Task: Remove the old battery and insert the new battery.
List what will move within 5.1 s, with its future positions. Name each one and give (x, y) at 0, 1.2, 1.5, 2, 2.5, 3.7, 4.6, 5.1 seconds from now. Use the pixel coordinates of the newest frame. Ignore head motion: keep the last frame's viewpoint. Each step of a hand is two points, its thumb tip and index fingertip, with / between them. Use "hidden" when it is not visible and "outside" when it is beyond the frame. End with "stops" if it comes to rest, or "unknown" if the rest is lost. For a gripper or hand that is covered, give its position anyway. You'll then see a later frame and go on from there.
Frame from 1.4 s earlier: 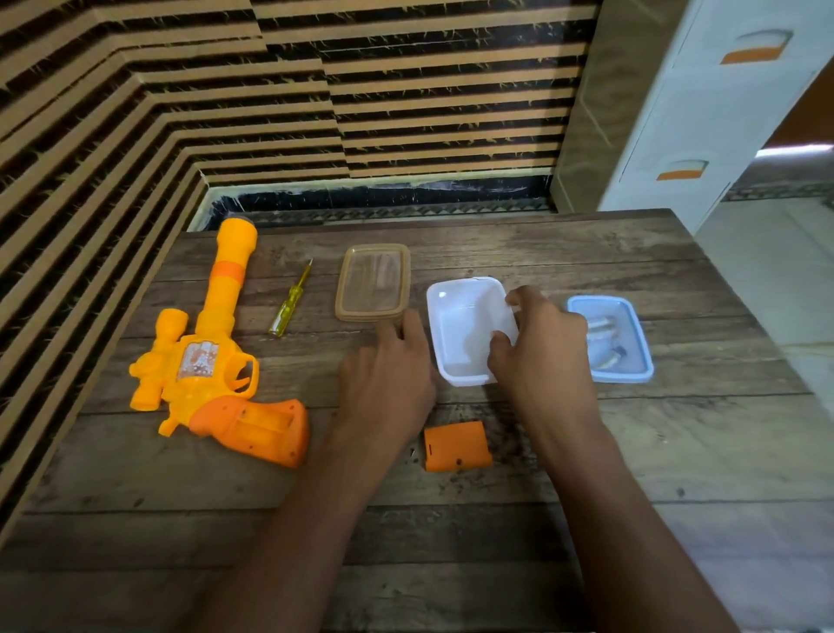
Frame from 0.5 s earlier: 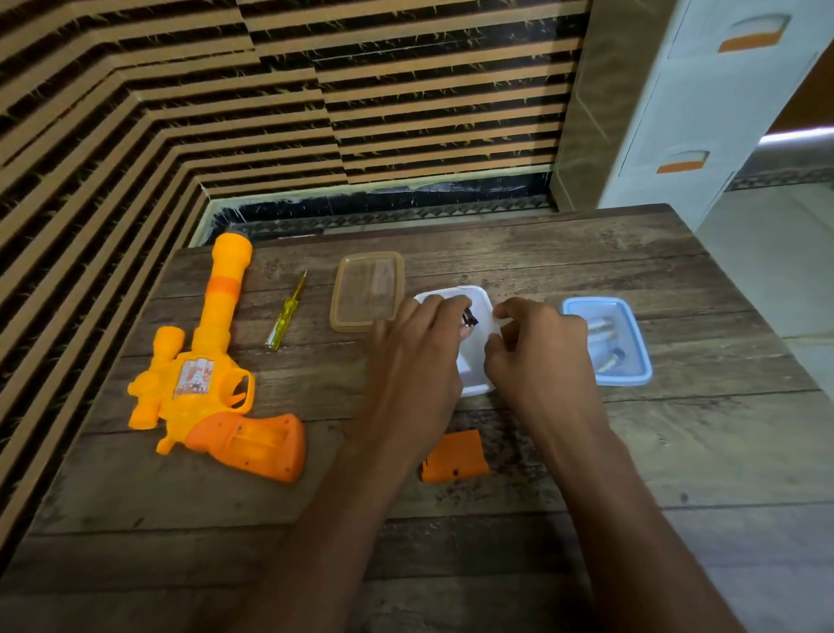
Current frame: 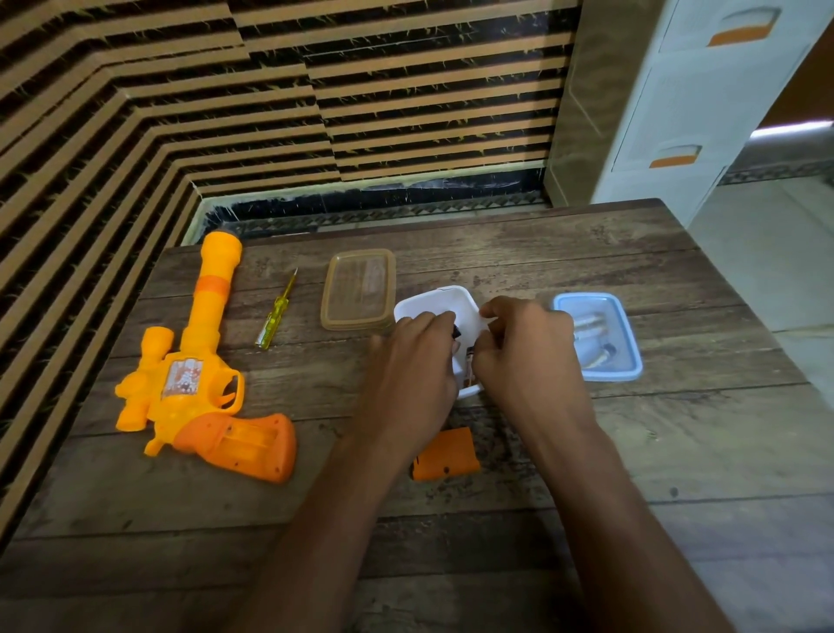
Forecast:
larger white plastic container: (444, 334) (449, 340) (445, 336) (436, 337) (423, 335) (438, 358) (443, 310) (440, 293)
tan translucent lid: (358, 288) (353, 304) (354, 288) (435, 324) (424, 329) (442, 355) (445, 306) (440, 288)
bunch of three batteries: (465, 356) (438, 353) (438, 353) (438, 353) (420, 351) (415, 385) (427, 333) (434, 311)
left hand: (447, 344)/(456, 333) (394, 341)/(361, 336) (383, 303)/(348, 302) (460, 346)/(418, 314) (386, 338)/(403, 328) (398, 283)/(416, 340) (414, 309)/(388, 287) (442, 327)/(415, 283)
right hand: (495, 330)/(482, 311) (502, 334)/(499, 324) (498, 332)/(495, 325) (477, 298)/(481, 339) (445, 334)/(460, 318) (492, 271)/(477, 348) (463, 304)/(473, 293) (477, 303)/(466, 291)

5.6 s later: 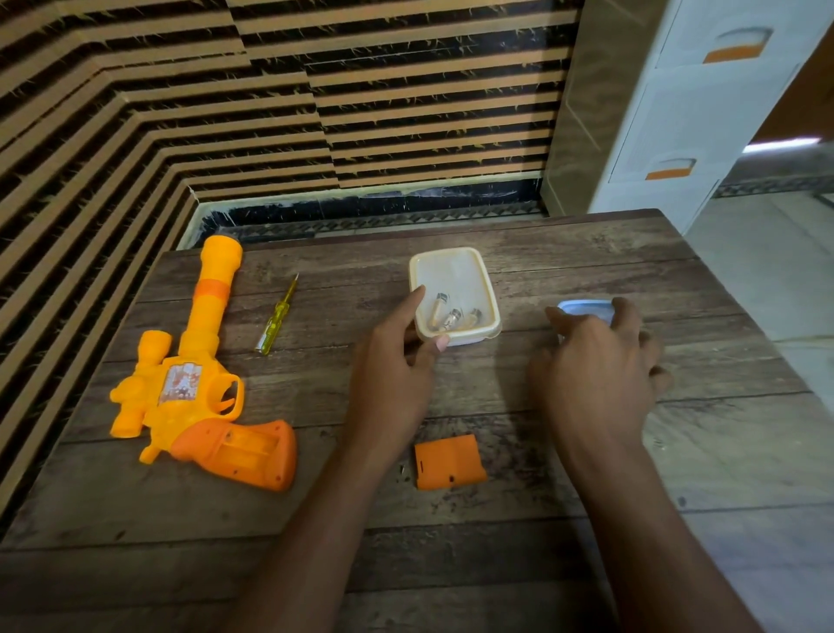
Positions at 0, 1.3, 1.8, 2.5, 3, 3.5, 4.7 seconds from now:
smaller white plastic container: (586, 317) (407, 291) (364, 311) (379, 309) (382, 320) (375, 315) (510, 316)
blue translucent lid: (586, 311) (420, 274) (369, 288) (384, 284) (390, 275) (510, 262) (521, 284)
left hand: (439, 332)/(418, 282) (409, 276)/(421, 269) (334, 288)/(386, 279) (360, 288)/(401, 279) (359, 288)/(402, 291) (349, 309)/(395, 308) (506, 281)/(496, 263)
right hand: (561, 356)/(554, 324) (467, 296)/(449, 298) (428, 334)/(419, 300) (448, 325)/(410, 294) (459, 323)/(433, 287) (572, 281)/(561, 262) (539, 282)/(481, 277)

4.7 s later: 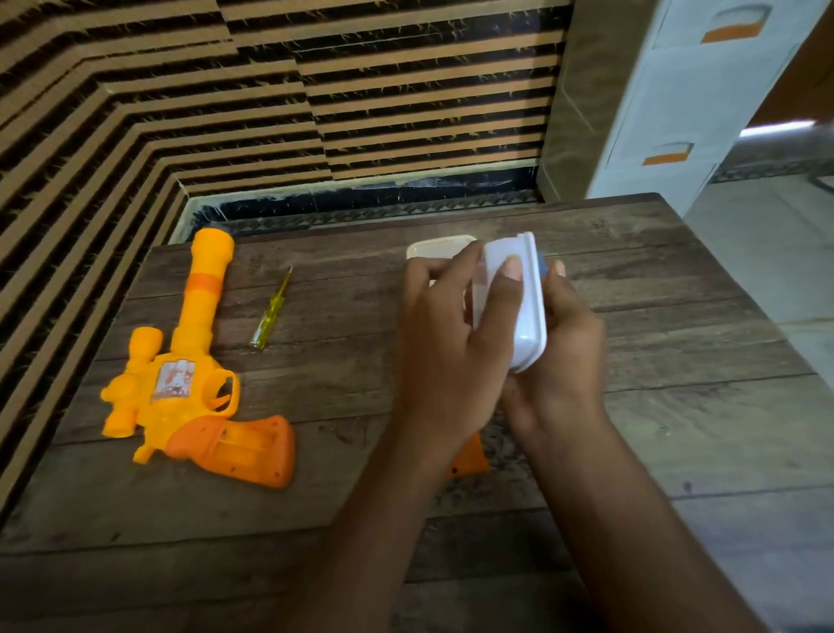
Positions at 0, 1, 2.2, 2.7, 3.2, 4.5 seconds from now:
smaller white plastic container: (511, 303) (542, 371) (588, 365) stops
black, white and copper battery: hidden (636, 272) (484, 288) (316, 372) (295, 415) (382, 371)
black, white and copper battery: hidden (636, 312) (510, 324) hidden hidden (378, 390)
yellow and orange toy gun: (177, 384) (177, 384) (177, 384) (177, 384) (178, 381) (193, 361)
left hand: (507, 266)/(495, 249) (529, 348)/(533, 360) (422, 327)/(430, 361) (214, 385)/(168, 365) (232, 384)/(122, 376) (231, 351)/(207, 355)
right hand: (539, 268)/(480, 264) (639, 257)/(603, 247) (500, 264)/(488, 288) (326, 347)/(314, 374) (252, 420)/(262, 427) (370, 338)/(334, 362)

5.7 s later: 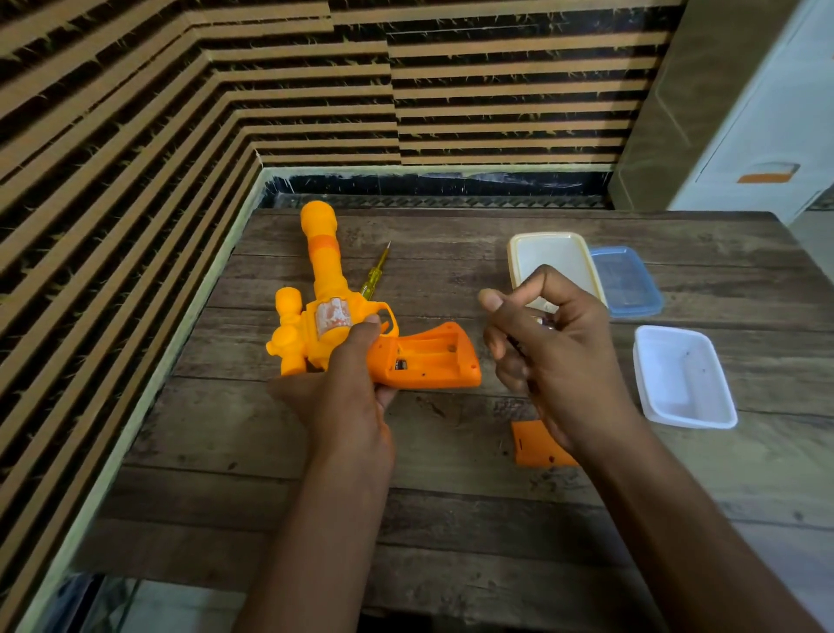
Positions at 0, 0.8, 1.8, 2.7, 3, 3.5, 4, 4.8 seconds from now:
black, white and copper battery: hidden (453, 358) (425, 372) (426, 371) (432, 373) (429, 373) (427, 376) (432, 380)
black, white and copper battery: hidden hidden hidden (508, 323) (480, 310) (492, 304) (438, 337) (424, 347)
left hand: (377, 316)/(341, 316) (383, 317)/(339, 318) (383, 317)/(345, 316) (379, 320)/(343, 313) (385, 320)/(344, 316) (383, 320)/(342, 316) (391, 324)/(352, 317) (393, 327)/(360, 322)
right hand: (491, 295)/(517, 321) (461, 327)/(447, 356) (440, 368)/(478, 364) (487, 336)/(488, 317) (466, 322)/(470, 297) (488, 324)/(523, 346) (438, 346)/(429, 329) (439, 352)/(416, 330)

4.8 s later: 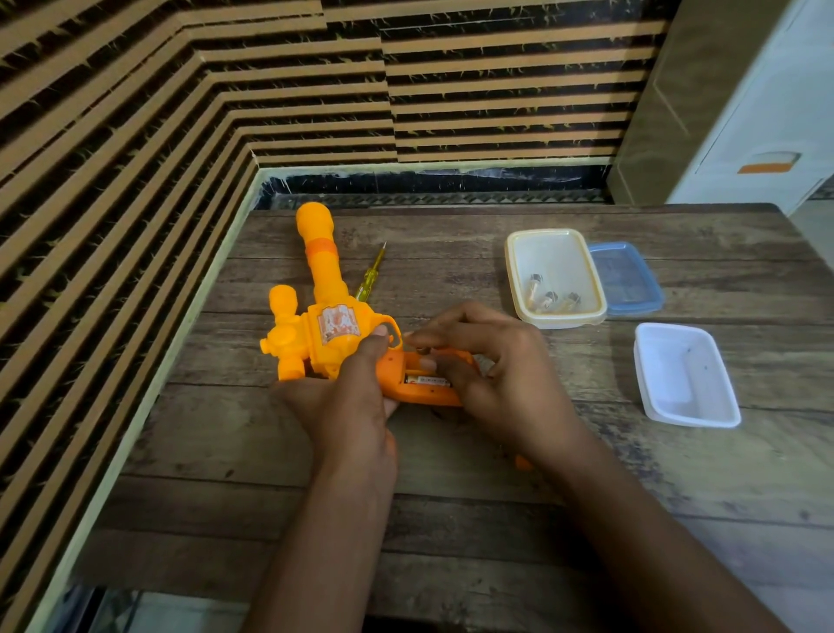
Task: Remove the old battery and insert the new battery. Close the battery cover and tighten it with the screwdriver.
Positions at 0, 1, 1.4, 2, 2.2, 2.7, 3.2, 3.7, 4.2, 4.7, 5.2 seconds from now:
black, white and copper battery: (420, 348) (420, 359) (420, 363) (436, 367) (437, 366) (433, 365) (434, 366) (416, 365) (418, 365) (419, 363) (427, 364)
orange battery cover: (524, 462) (524, 462) (524, 462) (524, 462) (524, 462) (536, 409) (527, 367) (455, 370) (453, 379) (435, 410) (438, 400)
right hand: (435, 354)/(411, 332) (402, 356)/(434, 369) (409, 364)/(442, 356) (478, 339)/(477, 331) (525, 390)/(516, 370) (526, 422)/(503, 372) (511, 380)/(502, 344) (455, 387)/(442, 343) (448, 401)/(444, 357) (431, 434)/(428, 399) (430, 424)/(435, 395)

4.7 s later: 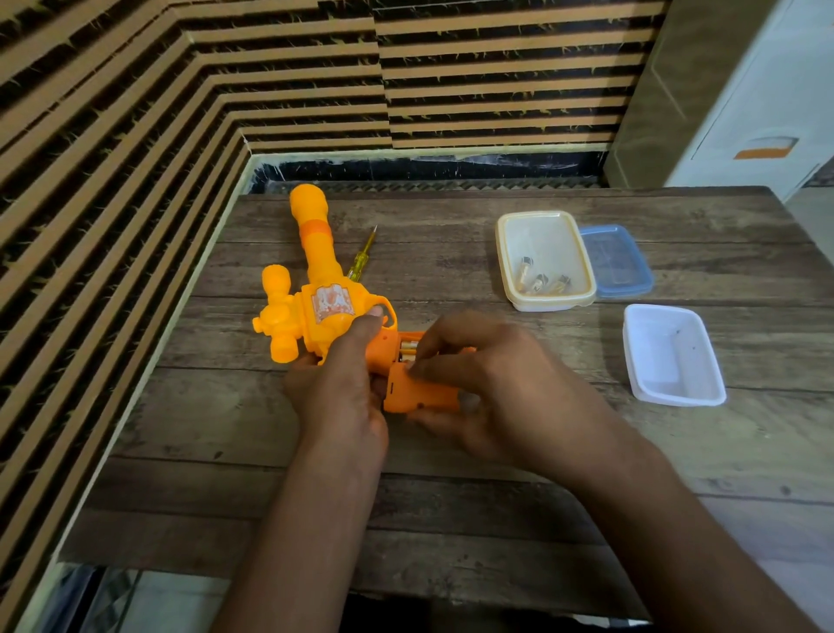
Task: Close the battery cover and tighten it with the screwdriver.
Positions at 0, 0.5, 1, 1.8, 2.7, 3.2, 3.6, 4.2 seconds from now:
orange battery cover: (422, 390) (426, 381) (423, 359) stops
tiny metal screw: hidden hidden hidden hidden hidden (445, 360) (425, 373) (426, 376)
right hand: (418, 415)/(416, 380) (418, 405)/(423, 377) (422, 383)/(419, 356) (498, 359)/(493, 352) (511, 420)/(490, 434) (453, 356)/(449, 356) (431, 369)/(428, 361) (427, 377)/(430, 363)

